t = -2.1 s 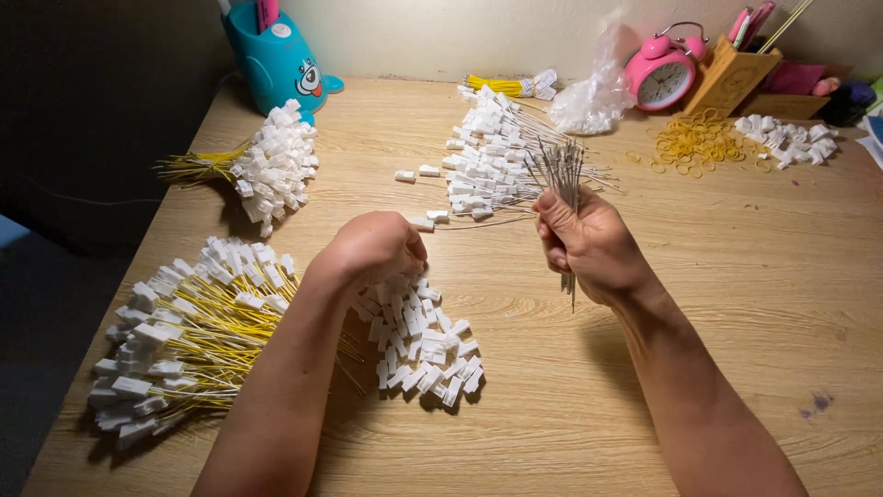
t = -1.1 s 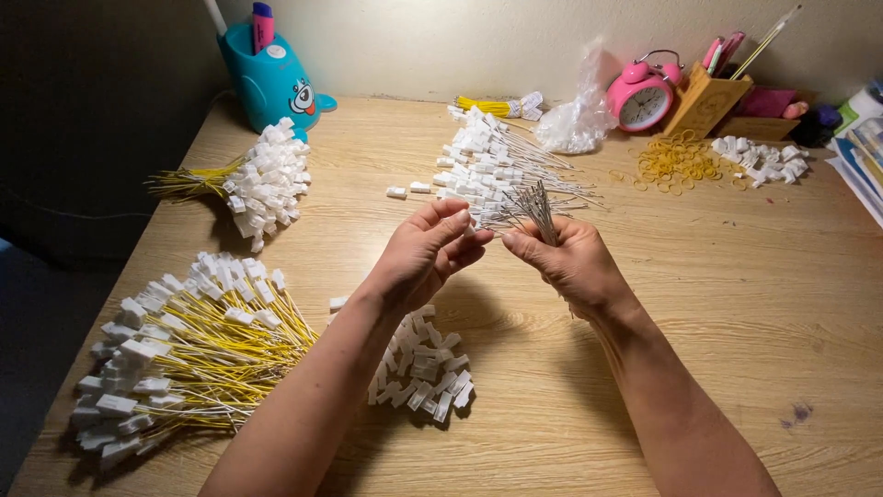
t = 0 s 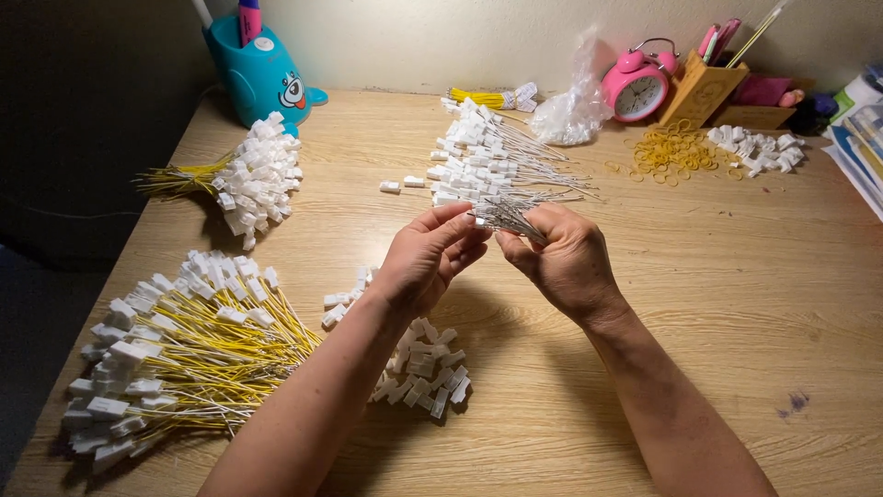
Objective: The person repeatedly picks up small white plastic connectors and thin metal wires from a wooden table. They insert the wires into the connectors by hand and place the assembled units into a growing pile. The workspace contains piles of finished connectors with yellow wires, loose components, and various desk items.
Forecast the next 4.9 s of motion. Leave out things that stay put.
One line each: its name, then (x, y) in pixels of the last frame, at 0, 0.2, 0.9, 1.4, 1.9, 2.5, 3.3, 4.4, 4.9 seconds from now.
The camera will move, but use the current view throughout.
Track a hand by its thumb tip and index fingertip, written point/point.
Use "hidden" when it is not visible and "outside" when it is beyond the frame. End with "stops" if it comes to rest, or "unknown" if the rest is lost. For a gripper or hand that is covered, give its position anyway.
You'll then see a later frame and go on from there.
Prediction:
bundle of thin white wires: (519, 224) (519, 224) (516, 224) (633, 170) (575, 197) (534, 223) (525, 221) (541, 217) (538, 215)
white plastic connector: (480, 221) (482, 221) (484, 221) (407, 244) stops
thin white wire: (493, 229) (494, 230) (492, 229) (493, 265) stops
left hand: (471, 215)/(469, 208) (473, 216)/(472, 211) (476, 214)/(476, 208) (418, 206)/(419, 181) (373, 277)/(389, 265) (466, 242)/(475, 221) (469, 214)/(470, 207) stops
right hand: (501, 238)/(519, 246) (501, 234)/(514, 245) (500, 226)/(509, 240) (612, 162)/(593, 170) (556, 192)/(541, 195) (495, 217)/(501, 229) (501, 222)/(507, 244) (508, 222)/(514, 227) (512, 231)/(514, 237)

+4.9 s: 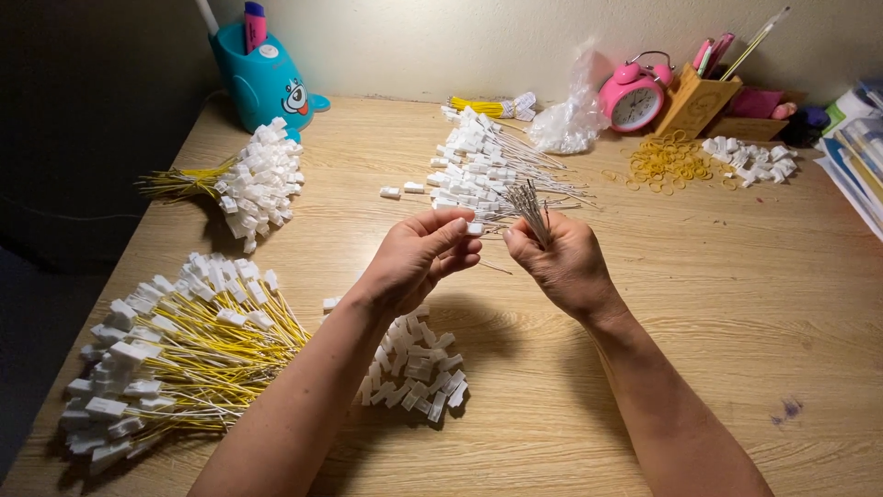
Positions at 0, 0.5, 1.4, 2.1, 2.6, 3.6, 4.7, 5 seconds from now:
bundle of thin white wires: (534, 221) (524, 226) (599, 186) (526, 232) (523, 233) (531, 228) stops
white plastic connector: (475, 228) (480, 232) (432, 220) (428, 246) stops
left hand: (462, 221)/(471, 215) (470, 225)/(475, 220) (435, 219)/(439, 207) (396, 292)/(398, 282) (448, 213)/(455, 194) (474, 230)/(478, 224) (458, 226)/(473, 218) (462, 228)/(476, 219)
right hand: (508, 236)/(510, 242) (507, 237)/(512, 244) (569, 184)/(558, 197) (504, 228)/(491, 233) (493, 229)/(496, 247) (504, 219)/(498, 232) (513, 235)/(517, 245) (514, 239)/(518, 251)

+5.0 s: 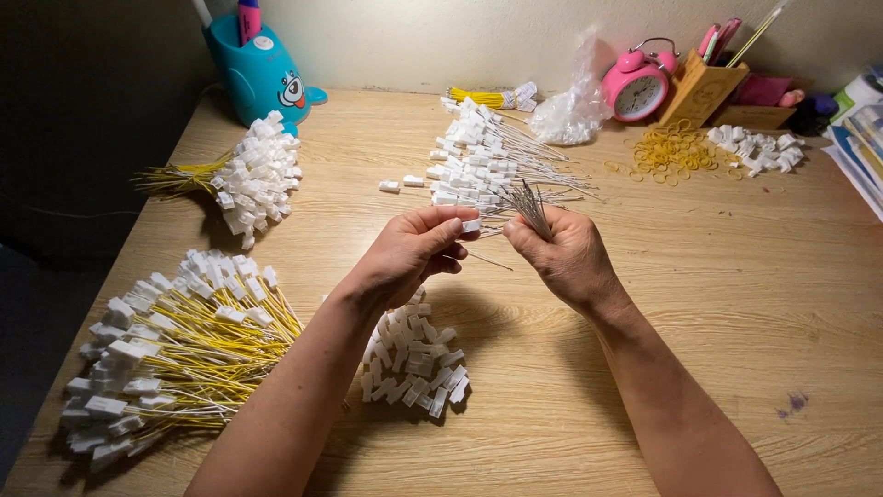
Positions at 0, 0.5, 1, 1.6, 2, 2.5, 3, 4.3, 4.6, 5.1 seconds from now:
bundle of thin white wires: (535, 218) (525, 222) (517, 220) (523, 233) (518, 229) (504, 230) (521, 229) stops
white plastic connector: (470, 225) (476, 229) (479, 228) (410, 234) stops
left hand: (460, 221)/(475, 212) (464, 224)/(475, 214) (470, 224)/(480, 213) (398, 248)/(405, 225) (388, 281)/(384, 270) (470, 221)/(478, 217) (468, 217)/(474, 216) (454, 201)/(456, 210) stops
right hand: (513, 232)/(518, 244) (502, 238)/(506, 244) (497, 226)/(497, 237) (496, 227)/(483, 230) (498, 220)/(488, 228) (476, 227)/(486, 245) (493, 217)/(495, 228) (503, 229)/(508, 233) (504, 230)/(509, 237) (503, 235)/(506, 244)

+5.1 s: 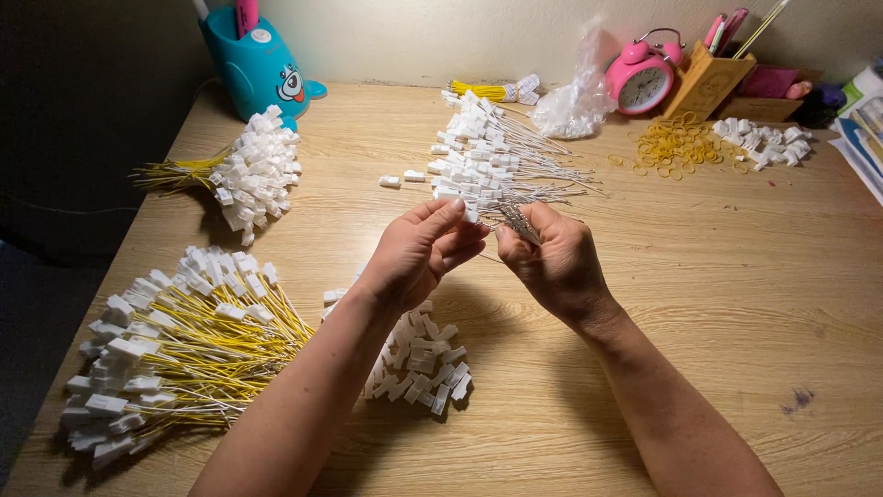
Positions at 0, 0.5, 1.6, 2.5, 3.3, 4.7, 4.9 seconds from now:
white plastic connector: (472, 214) (483, 222) (408, 220) stops
left hand: (460, 201)/(459, 207) (474, 210)/(472, 216) (423, 292)/(434, 280) (483, 205)/(490, 199) (479, 209)/(483, 210) (475, 199)/(479, 201) (480, 199)/(479, 208)
right hand: (505, 233)/(508, 242) (497, 229)/(501, 238) (506, 222)/(494, 227) (497, 221)/(497, 232) (495, 216)/(499, 219) (522, 214)/(527, 238) (519, 217)/(526, 240)

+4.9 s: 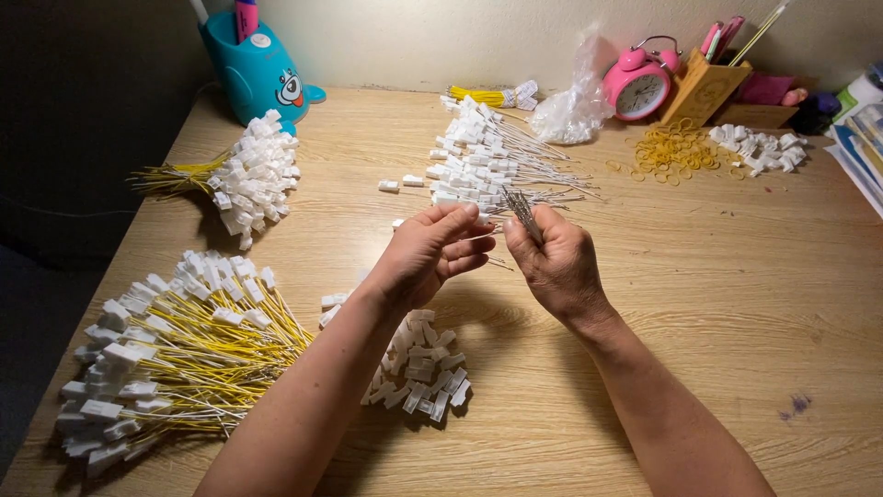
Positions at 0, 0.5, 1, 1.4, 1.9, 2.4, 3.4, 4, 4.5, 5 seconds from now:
bundle of thin white wires: (526, 218) (517, 220) (562, 194) (551, 224) (524, 227) (526, 218) (529, 220) (536, 215) (520, 224) (505, 231)
white plastic connector: (483, 217) (489, 224) (460, 222) (444, 237) (423, 256) stops
left hand: (476, 205)/(475, 213) (483, 211)/(480, 219) (468, 202)/(457, 200) (440, 258)/(433, 228) (419, 305)/(418, 299) (472, 219)/(474, 206) (487, 214)/(484, 214) (467, 216)/(477, 203) (473, 220)/(481, 215) (469, 223)/(473, 216)
right hand: (515, 223)/(522, 245) (506, 227)/(509, 246) (538, 194)/(523, 207) (521, 214)/(497, 250) (501, 220)/(493, 231) (495, 221)/(508, 247) (499, 227)/(503, 232) (510, 231)/(514, 229) (512, 238)/(518, 238) (492, 238)/(500, 232)

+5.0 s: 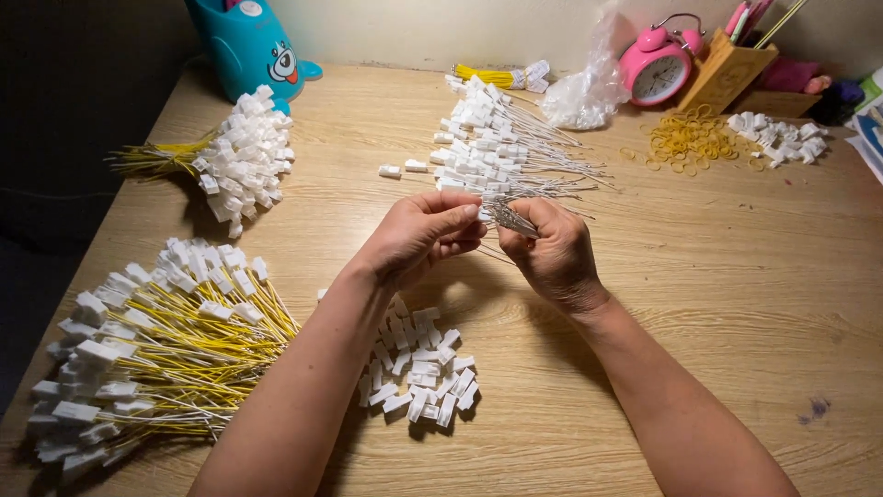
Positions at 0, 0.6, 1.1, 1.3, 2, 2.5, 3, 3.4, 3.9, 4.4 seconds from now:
bundle of thin white wires: (512, 218) (566, 198) (540, 244) (553, 227) (504, 198) (547, 207) (530, 213) (521, 205) (522, 206) (530, 196)
pile of loose white connectors: (418, 364) (418, 364) (418, 364) (414, 360) (445, 363) stops
white plastic connector: (484, 214) (448, 207) (429, 229) (429, 229) hidden hidden hidden hidden hidden hidden
left hand: (474, 209)/(478, 202) (452, 197)/(455, 181) (334, 256)/(345, 232) (394, 273)/(369, 240) (540, 325)/(490, 276) (461, 268)/(458, 248) (469, 285)/(470, 285) (480, 210)/(484, 198) (476, 208)/(480, 209) (463, 207)/(469, 196)
right hand: (498, 225)/(507, 220) (541, 182)/(534, 196) (517, 247)/(500, 250) (527, 230)/(507, 229) (487, 173)/(483, 192) (520, 199)/(521, 199) (505, 217)/(503, 223) (501, 211)/(510, 229) (500, 204)/(503, 225) (509, 205)/(513, 215)

